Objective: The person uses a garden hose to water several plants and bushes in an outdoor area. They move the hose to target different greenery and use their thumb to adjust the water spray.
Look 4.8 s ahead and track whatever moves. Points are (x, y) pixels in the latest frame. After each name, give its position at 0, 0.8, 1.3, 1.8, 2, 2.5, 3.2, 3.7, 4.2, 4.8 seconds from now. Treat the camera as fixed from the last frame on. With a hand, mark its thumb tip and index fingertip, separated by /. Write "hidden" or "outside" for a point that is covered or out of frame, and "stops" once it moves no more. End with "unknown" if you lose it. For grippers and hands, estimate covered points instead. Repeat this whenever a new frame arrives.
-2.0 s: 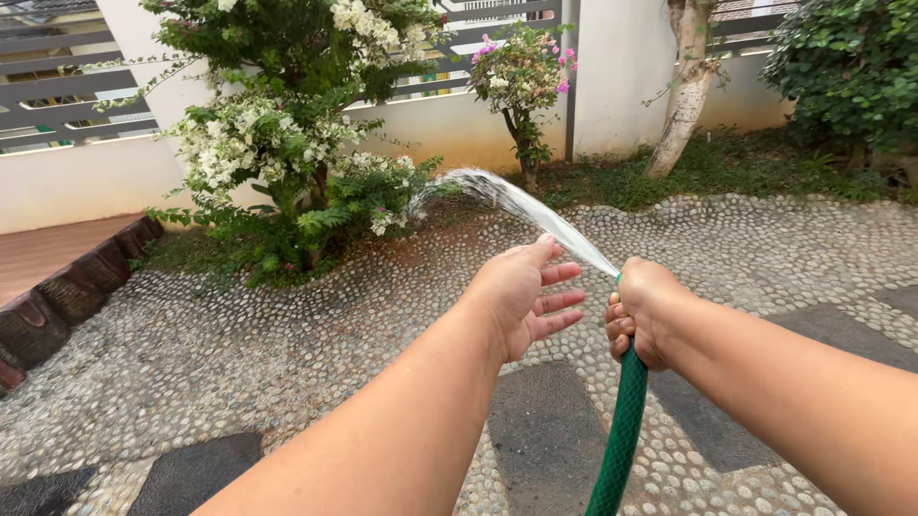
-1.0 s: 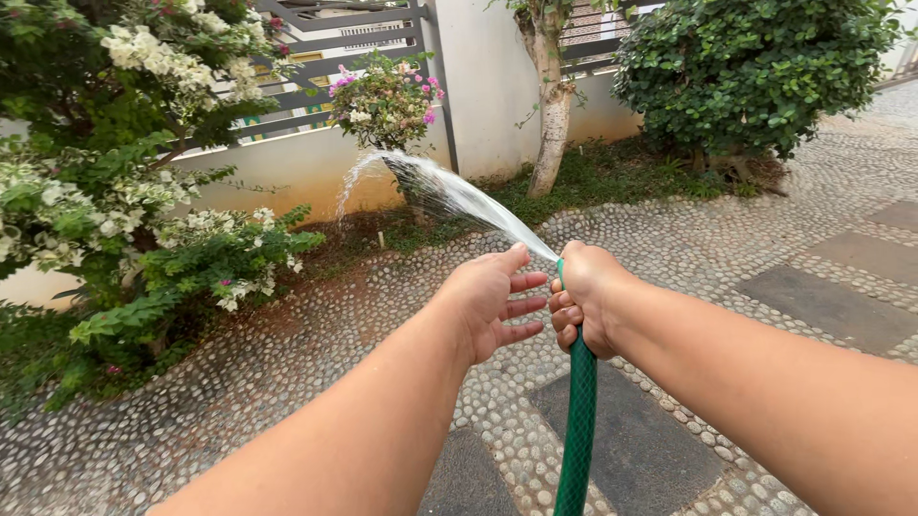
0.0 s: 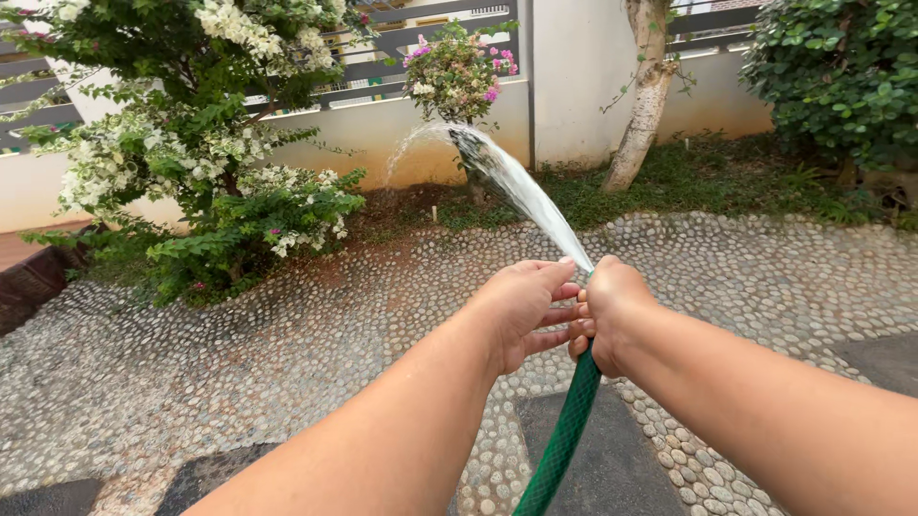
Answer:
green garden hose: (572, 419) (664, 482) outside outside outside outside outside outside outside outside
left hand: (569, 263)/(574, 278) (598, 301)/(610, 319) (669, 342)/(677, 358) (719, 329)/(722, 343) (738, 344)/(742, 359) (891, 246)/(874, 267) outside/(915, 210) outside/(907, 245) (905, 265)/(897, 283) (850, 334)/(847, 345)
right hand: (606, 267)/(585, 293) (631, 312)/(628, 340) (697, 350)/(703, 392) (768, 349)/(765, 391) (797, 347)/(803, 401) outside outside outside outside (867, 336)/(883, 382)

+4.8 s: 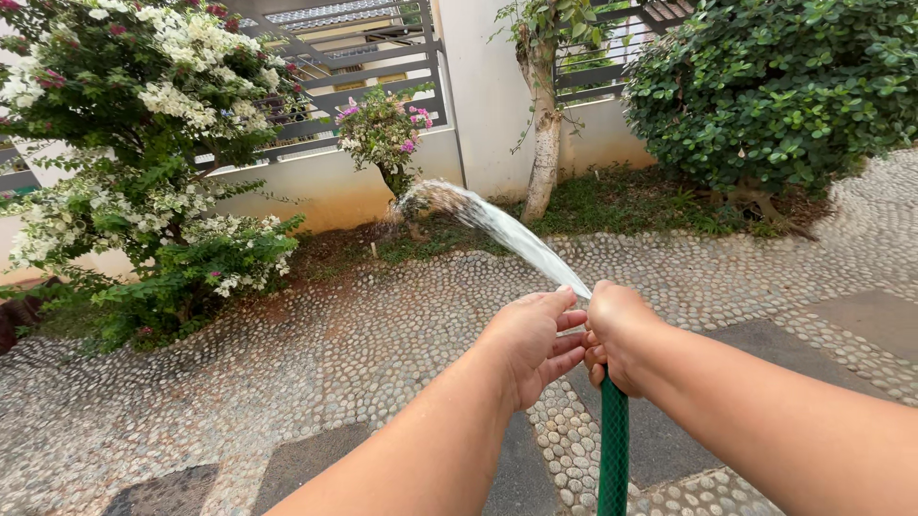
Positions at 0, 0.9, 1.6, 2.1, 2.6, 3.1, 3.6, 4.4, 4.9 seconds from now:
green garden hose: (614, 427) (646, 463) (649, 413) (669, 354) (688, 380) (673, 408) (627, 446) (658, 512) (788, 481)
left hand: (568, 290)/(578, 300) (601, 316)/(614, 328) (621, 270)/(630, 283) (654, 197)/(652, 210) (652, 257)/(653, 264) (614, 287)/(616, 294) (547, 312)/(550, 316) (578, 347)/(582, 353) (753, 313)/(750, 318)
right hand: (602, 295)/(597, 323) (643, 320)/(631, 350) (660, 267)/(646, 297) (678, 200)/(674, 228) (671, 262)/(668, 284) (631, 289)/(634, 311) (572, 307)/(579, 335) (616, 346)/(617, 375) (786, 328)/(781, 349)

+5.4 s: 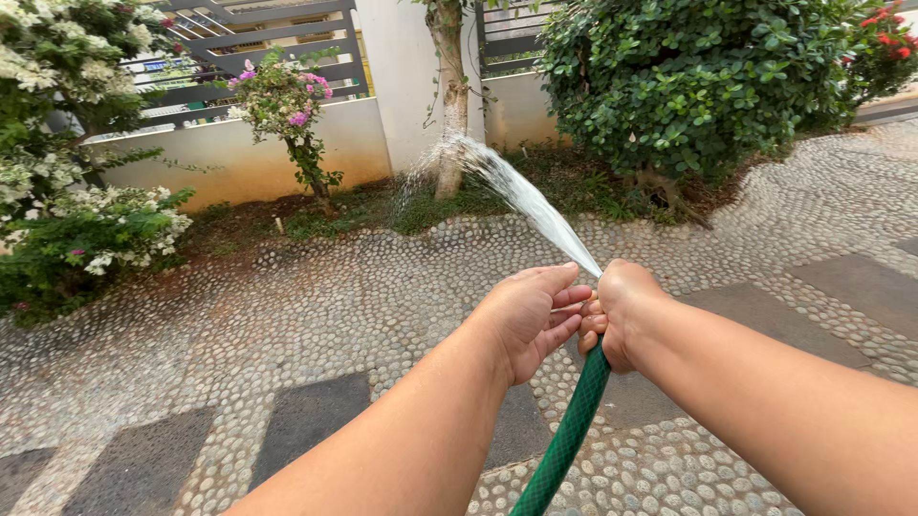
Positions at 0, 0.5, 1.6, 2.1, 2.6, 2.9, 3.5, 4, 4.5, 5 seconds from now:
green garden hose: (578, 416) (605, 393) (611, 250) (662, 242) (685, 255) (684, 257) (688, 272) (706, 293) (661, 284) (616, 275)
left hand: (568, 265)/(577, 274) (584, 254)/(591, 265) (601, 129)/(605, 141) (662, 127)/(662, 136) (676, 159)/(664, 170) (670, 165)/(657, 176) (678, 171)/(667, 182) (700, 191)/(693, 203) (646, 184)/(645, 193) (594, 170)/(598, 180)
right hand: (610, 279)/(599, 293) (631, 265)/(618, 280) (640, 131)/(624, 148) (674, 142)/(669, 153) (672, 182)/(677, 187) (671, 184)/(674, 191) (682, 190)/(683, 200) (716, 208)/(711, 216) (664, 197)/(659, 204) (619, 177)/(609, 186)

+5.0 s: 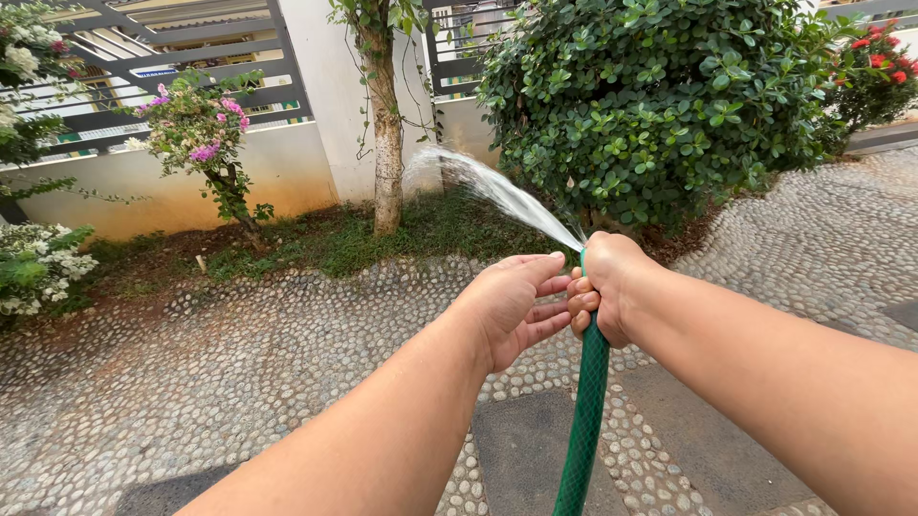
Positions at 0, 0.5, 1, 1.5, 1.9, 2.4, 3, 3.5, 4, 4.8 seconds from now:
green garden hose: (591, 390) (575, 385) (650, 363) (677, 353) (701, 350) (756, 343) (762, 364) (764, 404) (848, 508) outside
left hand: (558, 255)/(566, 263) (591, 282)/(602, 304) (638, 247)/(663, 281) (688, 268)/(676, 260) (686, 260)/(690, 269) (722, 250)/(701, 250) (695, 250)/(680, 257) (684, 275)/(673, 282) (754, 362)/(729, 354) outside
right hand: (595, 255)/(581, 271) (586, 215)/(572, 237) (609, 205)/(616, 203) (631, 216)/(631, 223) (658, 226)/(656, 235) (735, 214)/(736, 223) (742, 218)/(743, 228) (733, 238)/(737, 249) (802, 298)/(809, 308) outside

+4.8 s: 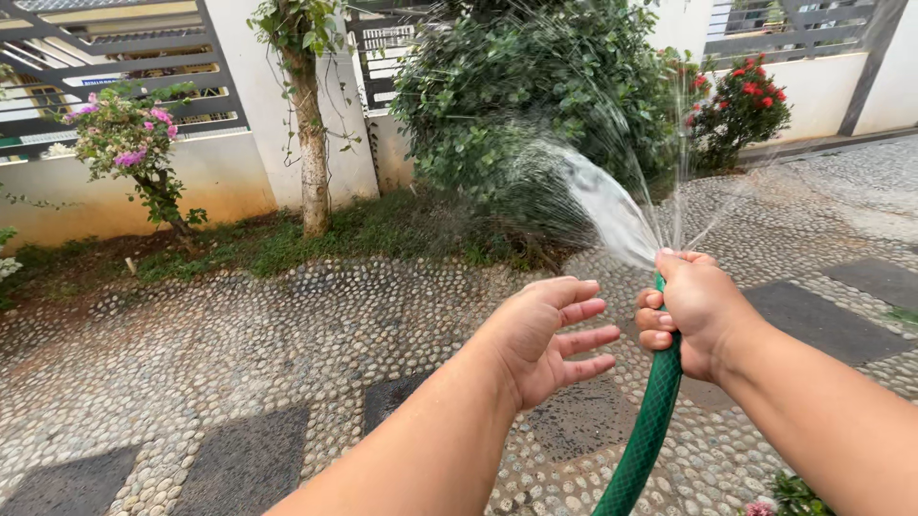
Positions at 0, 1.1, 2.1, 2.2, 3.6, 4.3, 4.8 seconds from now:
green garden hose: (658, 401) (702, 281) (741, 269) (741, 269) (756, 360) (729, 476) (770, 508)
left hand: (590, 283)/(589, 287) (731, 233)/(724, 248) (770, 229)/(765, 244) (768, 230)/(762, 244) (779, 266)/(761, 288) (728, 359)/(724, 374) (688, 371)/(684, 378)
right hand: (661, 252)/(664, 263) (728, 138)/(724, 160) (821, 93)/(806, 128) (824, 96)/(809, 130) (785, 208)/(776, 233) (733, 298)/(727, 322) (747, 361)/(741, 381)

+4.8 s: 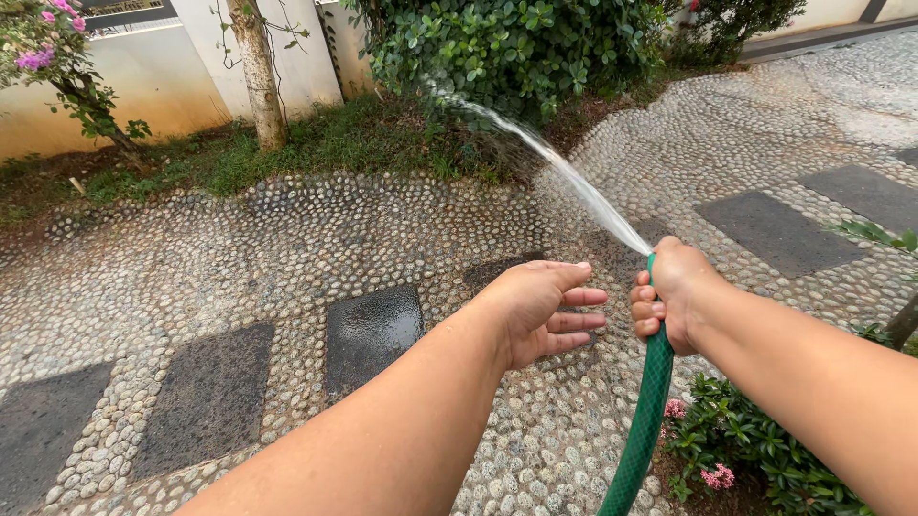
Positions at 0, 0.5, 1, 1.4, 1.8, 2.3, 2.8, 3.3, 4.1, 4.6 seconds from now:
green garden hose: (654, 390) (694, 397) (680, 373) (662, 324) (663, 274) (672, 155) (698, 88) (690, 103) (675, 123) (696, 202)
left hand: (585, 266)/(585, 274) (604, 257)/(605, 265) (605, 245)/(605, 253) (596, 205)/(595, 213) (622, 163)/(616, 173) (706, 51)/(711, 81) outside outside/(753, 17) (715, 23)/(719, 66) (717, 81)/(711, 102)
right hand: (657, 255)/(646, 275) (710, 282)/(696, 296) (692, 250)/(679, 268) (688, 196)/(672, 215) (708, 133)/(690, 153) outside outside outside outside outside/(745, 27)

